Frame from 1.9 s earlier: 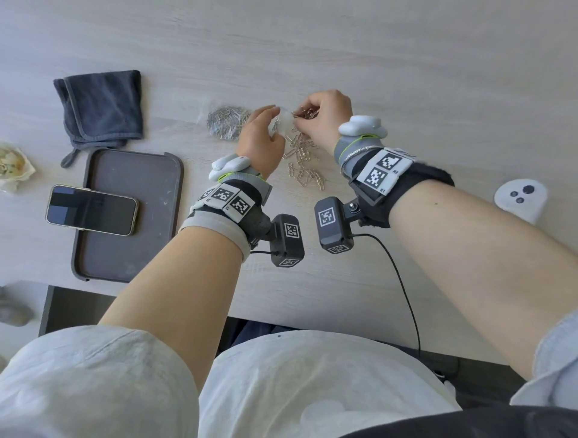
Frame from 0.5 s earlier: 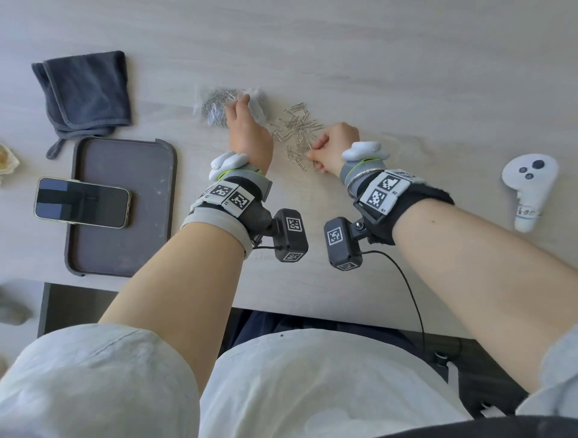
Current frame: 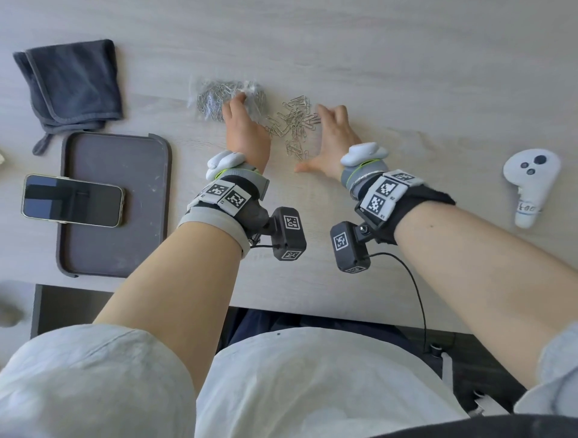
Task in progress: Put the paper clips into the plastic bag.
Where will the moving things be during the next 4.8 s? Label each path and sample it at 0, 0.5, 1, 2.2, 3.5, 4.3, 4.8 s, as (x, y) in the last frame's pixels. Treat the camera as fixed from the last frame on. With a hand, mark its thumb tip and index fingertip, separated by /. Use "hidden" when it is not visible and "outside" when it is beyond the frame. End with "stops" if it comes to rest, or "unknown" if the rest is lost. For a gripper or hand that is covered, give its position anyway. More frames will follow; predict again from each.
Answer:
bunch of silver paper clips: (297, 125) (294, 121) (298, 134) (290, 117) (290, 131) (283, 145) (296, 143)
left hand: (250, 132)/(246, 101) (268, 128)/(260, 99) (256, 119)/(263, 90) (277, 105)/(272, 70) (239, 114)/(241, 76) (237, 127)/(237, 94) (250, 132)/(249, 103)
right hand: (294, 169)/(317, 108) (280, 142)/(287, 116) (296, 129)/(291, 127) (274, 90)/(274, 75) (301, 112)/(305, 81) (284, 153)/(275, 123) (298, 157)/(315, 122)

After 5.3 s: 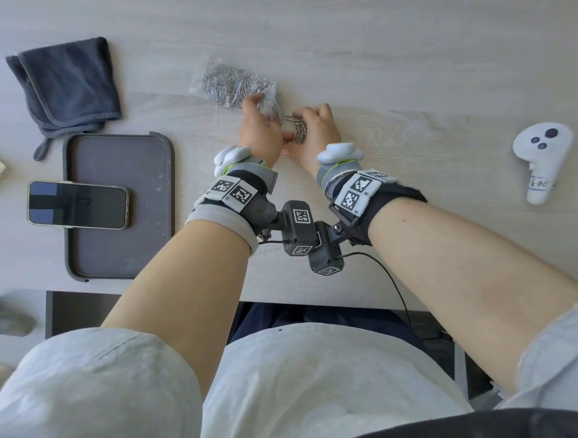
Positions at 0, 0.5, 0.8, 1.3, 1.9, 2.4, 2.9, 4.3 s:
bunch of silver paper clips: (297, 129) (297, 130) (293, 128) (294, 132) (293, 115) (298, 129) (296, 131) (295, 134)
left hand: (266, 122)/(261, 99) (259, 117)/(256, 96) (259, 119)/(276, 106) (269, 104)/(271, 93) (295, 110)/(285, 84) (295, 103)/(281, 80) (257, 112)/(273, 101) (272, 115)/(277, 92)
right hand: (280, 148)/(293, 117) (295, 135)/(294, 128) (301, 131)/(290, 129) (304, 130)/(293, 126) (291, 96)/(285, 87) (298, 87)/(285, 72) (310, 137)/(309, 122) (301, 134)/(297, 133)

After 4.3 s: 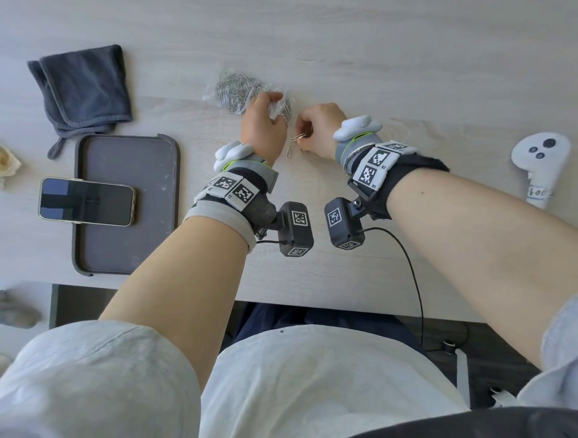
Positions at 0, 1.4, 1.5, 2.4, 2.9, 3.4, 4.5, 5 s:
bunch of silver paper clips: (297, 139) (300, 143) (300, 143) (295, 145) (295, 144) (298, 153) (293, 154) hidden
left hand: (275, 120)/(280, 99) (281, 111)/(282, 88) (275, 111)/(278, 88) (270, 124)/(271, 107) (265, 125)/(268, 108) (277, 124)/(276, 96) (260, 121)/(264, 95) (256, 119)/(260, 93)
right hand: (303, 139)/(299, 138) (330, 128)/(338, 121) (327, 130)/(332, 126) (278, 158)/(304, 133) (298, 151)/(297, 153) (301, 143)/(307, 142) (300, 155)/(299, 155) (291, 154)/(292, 154)

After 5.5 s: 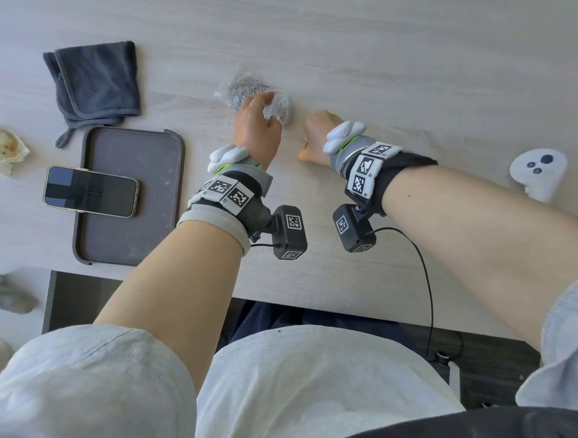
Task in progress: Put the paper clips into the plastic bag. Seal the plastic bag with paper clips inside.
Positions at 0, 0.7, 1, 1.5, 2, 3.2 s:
clear plastic bag of paper clips: (255, 96) (254, 95) (274, 97) (271, 65) outside (318, 79)
left hand: (268, 121)/(272, 97) (290, 116)/(293, 82) (264, 94)/(284, 83) (265, 20)/(261, 27) outside (306, 50)/(303, 52)
right hand: (304, 148)/(313, 140) (291, 100)/(297, 95) (302, 97)/(299, 101) (287, 19)/(288, 27) outside (329, 46)/(336, 38)

